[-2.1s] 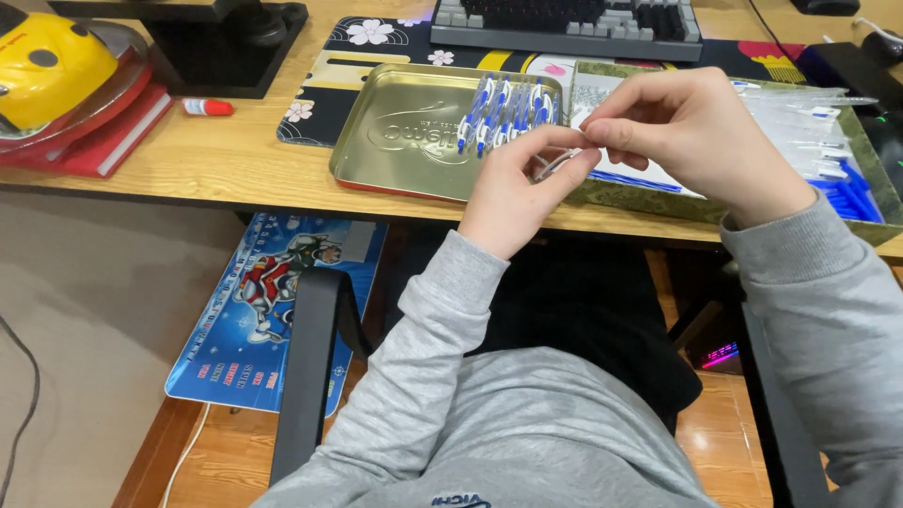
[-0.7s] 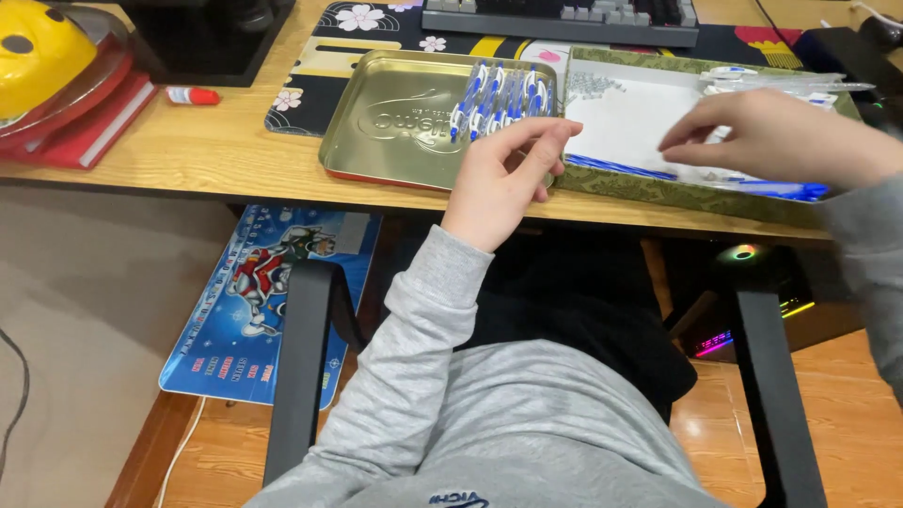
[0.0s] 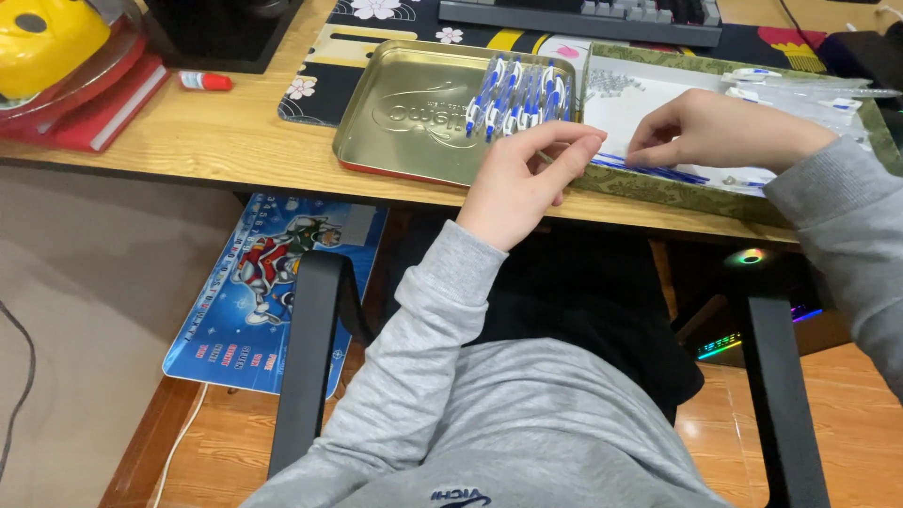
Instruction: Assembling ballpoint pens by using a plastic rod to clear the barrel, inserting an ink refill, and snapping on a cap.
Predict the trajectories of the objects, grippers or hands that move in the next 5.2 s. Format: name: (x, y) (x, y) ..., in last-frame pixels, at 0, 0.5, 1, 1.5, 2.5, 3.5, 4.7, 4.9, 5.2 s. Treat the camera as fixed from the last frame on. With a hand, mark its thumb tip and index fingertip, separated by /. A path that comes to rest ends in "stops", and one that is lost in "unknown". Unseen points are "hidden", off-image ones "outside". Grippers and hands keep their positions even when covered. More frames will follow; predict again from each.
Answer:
clear pen barrel with white clip: hidden (560, 163) (580, 166) (557, 150) (570, 158) (599, 178) (612, 148) (548, 60) (514, 66)
thin blue ink refill: (638, 167) (627, 137) (624, 153) hidden hidden hidden hidden hidden hidden
blue pen plunger cap: hidden hidden hidden hidden hidden (680, 152) (637, 137) hidden hidden
left hand: (593, 145)/(606, 142) (604, 152)/(605, 152) (625, 158)/(624, 143) (601, 136)/(600, 128) (611, 150)/(613, 133) (649, 168)/(651, 161) (644, 145)/(632, 123) (567, 38)/(562, 25) outside/(505, 18)
right hand: (630, 160)/(638, 171) (661, 132)/(656, 148) (647, 139)/(639, 150) (800, 197)/(809, 195) (810, 171)/(809, 171) (716, 135)/(709, 140) (683, 168)/(639, 143) (732, 144)/(701, 110) (710, 163)/(671, 163)

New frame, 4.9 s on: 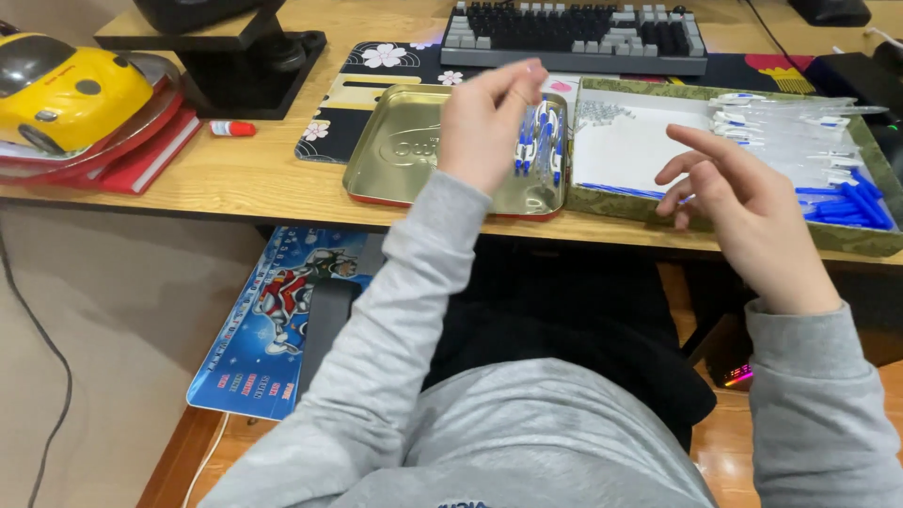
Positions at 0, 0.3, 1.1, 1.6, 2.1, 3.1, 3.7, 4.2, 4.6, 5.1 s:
clear pen barrel with white clip: (528, 96) (500, 103) (456, 115) (470, 115) (485, 116) (469, 122) stops
clear pen barrel with white clip: hidden hidden hidden hidden hidden (551, 148) (559, 166) (555, 160) (573, 152) (557, 166)
left hand: (541, 77)/(539, 65) (490, 18)/(488, 62) (451, 123)/(444, 111) (471, 114)/(474, 117) (487, 106)/(482, 119) (555, 108)/(562, 105) (566, 123)/(572, 126) (580, 132)/(587, 134) (589, 145)/(596, 123) (585, 155)/(586, 151)
right hand: (695, 163)/(669, 133) (680, 181)/(647, 183) (668, 194)/(639, 195) (771, 139)/(752, 143) (746, 164)/(753, 153) (616, 135)/(600, 115) (617, 130)/(619, 143) (641, 128)/(664, 151) (664, 130)/(661, 131) (606, 108)/(613, 122)

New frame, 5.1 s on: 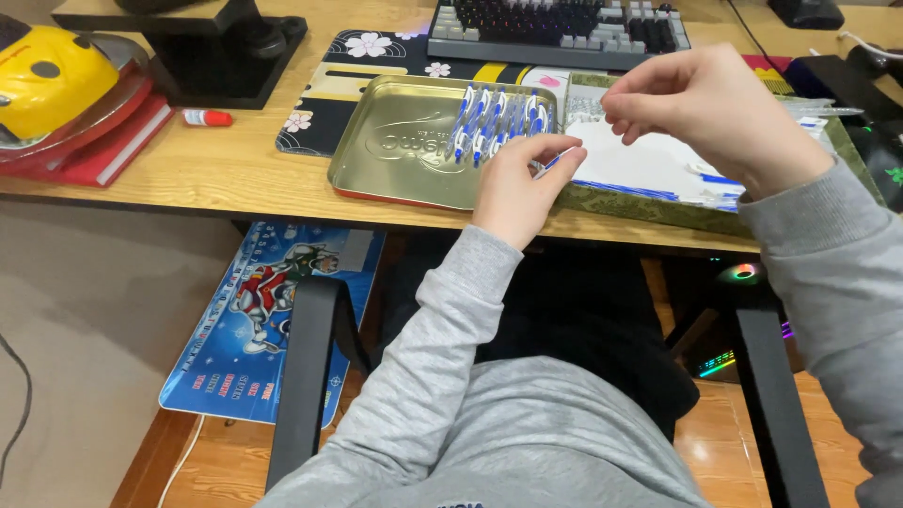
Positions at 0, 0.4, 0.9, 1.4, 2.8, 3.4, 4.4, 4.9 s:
clear pen barrel with white clip: (550, 164) (550, 143) (549, 145) (555, 153) (550, 157) (543, 155) (558, 169) (566, 172)
thin blue ink refill: hidden hidden hidden (646, 193) (623, 130) hidden hidden hidden
blue pen plunger cap: hidden hidden hidden hidden hidden hidden (809, 136) (642, 148)
left hand: (579, 153)/(580, 149) (582, 125)/(588, 118) (582, 129)/(589, 121) (586, 144)/(588, 138) (585, 149)/(586, 152) (584, 139)/(586, 137) (597, 161)/(600, 160) (608, 164)/(614, 157)
right hand: (602, 106)/(609, 120) (593, 111)/(593, 112) (602, 104)/(581, 97) (624, 188)/(613, 196) (648, 108)/(652, 130) (758, 195)/(760, 190) (826, 104)/(823, 131) (675, 132)/(675, 139)

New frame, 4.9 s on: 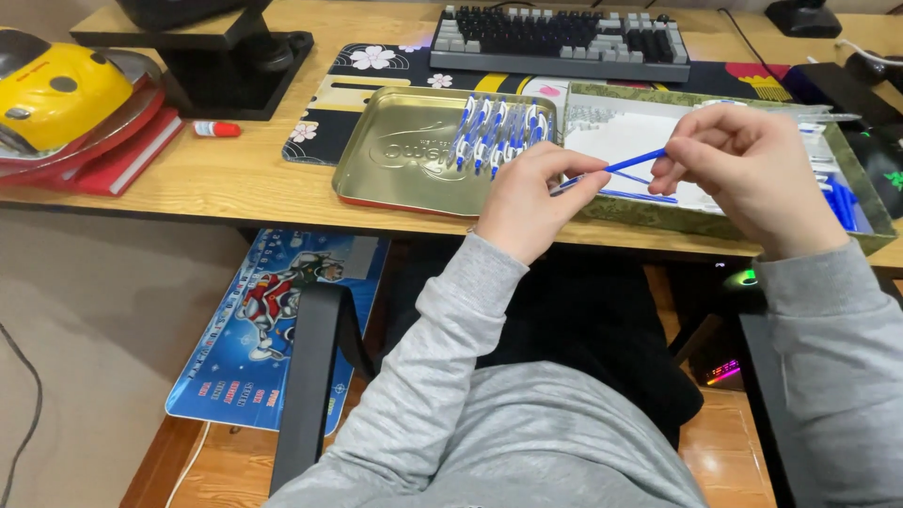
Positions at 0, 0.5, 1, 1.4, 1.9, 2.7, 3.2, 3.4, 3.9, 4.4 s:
clear pen barrel with white clip: (562, 185) (564, 183) (571, 181) (581, 170) (512, 114) (437, 106) (428, 118) (425, 123) (417, 134) (438, 132)
left hand: (602, 177)/(608, 170) (602, 171)/(606, 166) (606, 171)/(609, 170) (603, 160)/(603, 160) (518, 115)/(514, 96) (444, 114)/(439, 83) (423, 101)/(423, 103) (405, 100)/(407, 114) (415, 154)/(424, 135) (455, 149)/(447, 151)
right hand: (666, 146)/(667, 152) (657, 164)/(659, 173) (648, 150)/(645, 136) (630, 146)/(608, 155) (736, 117)/(688, 123) (765, 140)/(731, 147) (748, 159)/(728, 154) (747, 158)/(726, 154) (757, 152)/(737, 155) (766, 150)/(735, 148)

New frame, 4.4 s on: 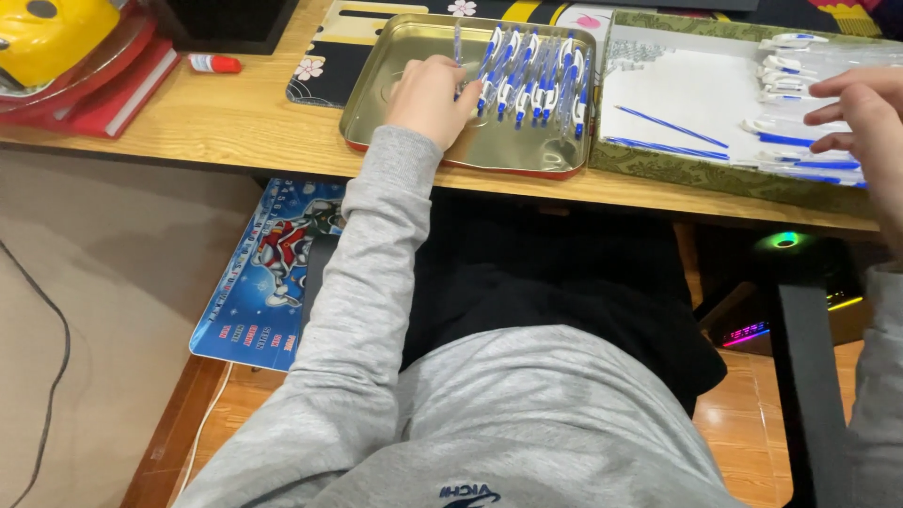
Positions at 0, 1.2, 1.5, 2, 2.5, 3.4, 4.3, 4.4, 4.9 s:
clear pen barrel with white clip: (459, 63) (480, 57) (479, 56) (472, 61) stops
left hand: (477, 84)/(468, 87) (508, 95)/(506, 70) (512, 97)/(512, 75) (521, 101)/(520, 84) (523, 101)/(523, 87) stops
right hand: (854, 90)/(813, 88) (824, 151)/(829, 145) (829, 149)/(832, 143) (842, 144)/(852, 133) (845, 146)/(853, 138) (847, 148)/(852, 140) (847, 152)/(853, 141) (847, 151)/(853, 143) (845, 153)/(857, 148)

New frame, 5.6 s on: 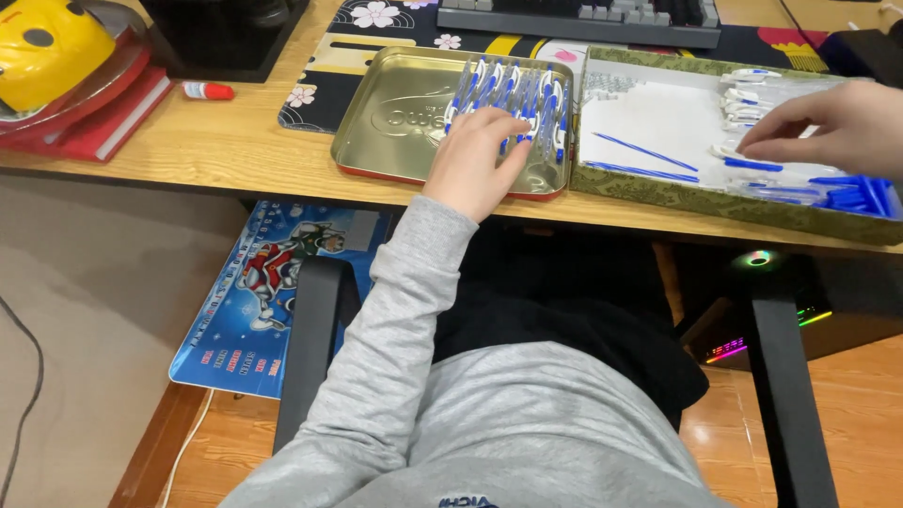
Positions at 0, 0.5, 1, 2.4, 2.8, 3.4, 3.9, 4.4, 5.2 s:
clear pen barrel with white clip: (769, 155) (771, 158) (770, 161) (582, 60) (575, 72) (581, 84) (547, 132) (590, 100) (577, 109)
left hand: (525, 142)/(528, 132) (538, 143)/(543, 132) (538, 143)/(543, 132) (546, 116)/(543, 79) (544, 118)/(548, 85) (544, 111)/(548, 90) (553, 98)/(555, 92) (615, 110)/(618, 61) (596, 119)/(602, 72)
right hand: (751, 155)/(745, 154) (763, 162)/(781, 143) (761, 168)/(783, 140) (594, 108)/(587, 99) (595, 113)/(590, 105) (615, 113)/(615, 122) (635, 62)/(636, 43) (629, 54)/(653, 26) (640, 91)/(628, 93)

